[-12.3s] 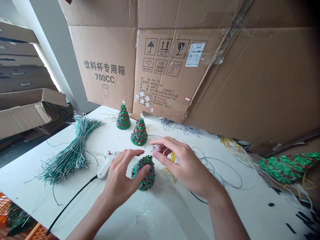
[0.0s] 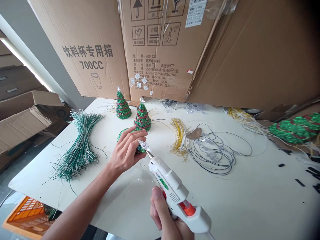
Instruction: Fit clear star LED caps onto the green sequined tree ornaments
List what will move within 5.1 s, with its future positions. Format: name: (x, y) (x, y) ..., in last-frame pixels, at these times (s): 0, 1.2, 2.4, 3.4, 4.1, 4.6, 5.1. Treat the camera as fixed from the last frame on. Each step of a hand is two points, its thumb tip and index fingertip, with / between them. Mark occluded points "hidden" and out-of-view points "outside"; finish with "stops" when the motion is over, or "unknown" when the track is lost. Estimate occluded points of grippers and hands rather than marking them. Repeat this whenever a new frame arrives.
small green sequined tree ornament: (131, 141) (138, 150) (136, 152) (134, 147) stops
clear star LED cap: (143, 144) (141, 145) (139, 146) (151, 150) (150, 148) stops
white hot glue gun: hidden (174, 189) (172, 193) (174, 185) (170, 180) (167, 182) (169, 180)
left hand: (147, 149)/(147, 141) (146, 149)/(148, 147) (146, 150)/(146, 148) (149, 149)/(150, 146) (146, 145)/(147, 145) stops

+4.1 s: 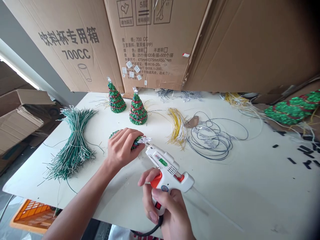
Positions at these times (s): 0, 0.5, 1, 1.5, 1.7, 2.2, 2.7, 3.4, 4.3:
clear star LED cap: (146, 140) (145, 139) (145, 139) (143, 136) (142, 134) (140, 132) (142, 132) (144, 134) (145, 134)
white hot glue gun: (167, 171) (165, 173) (167, 171) (168, 169) (166, 168) (165, 165) stops
left hand: (142, 138)/(143, 137) (141, 137)/(142, 136) (140, 136)/(142, 137) (138, 135)/(141, 136) (138, 134)/(141, 136) (138, 133)/(140, 134) (138, 133)/(140, 134) (138, 135)/(141, 128) (139, 135)/(139, 126)
right hand: (152, 186)/(147, 186) (150, 212)/(143, 187) (157, 175)/(146, 185) (152, 166)/(150, 192) (152, 164)/(143, 180) (150, 163)/(143, 182) (150, 162)/(145, 184) (150, 161)/(143, 181) (148, 163)/(143, 182)

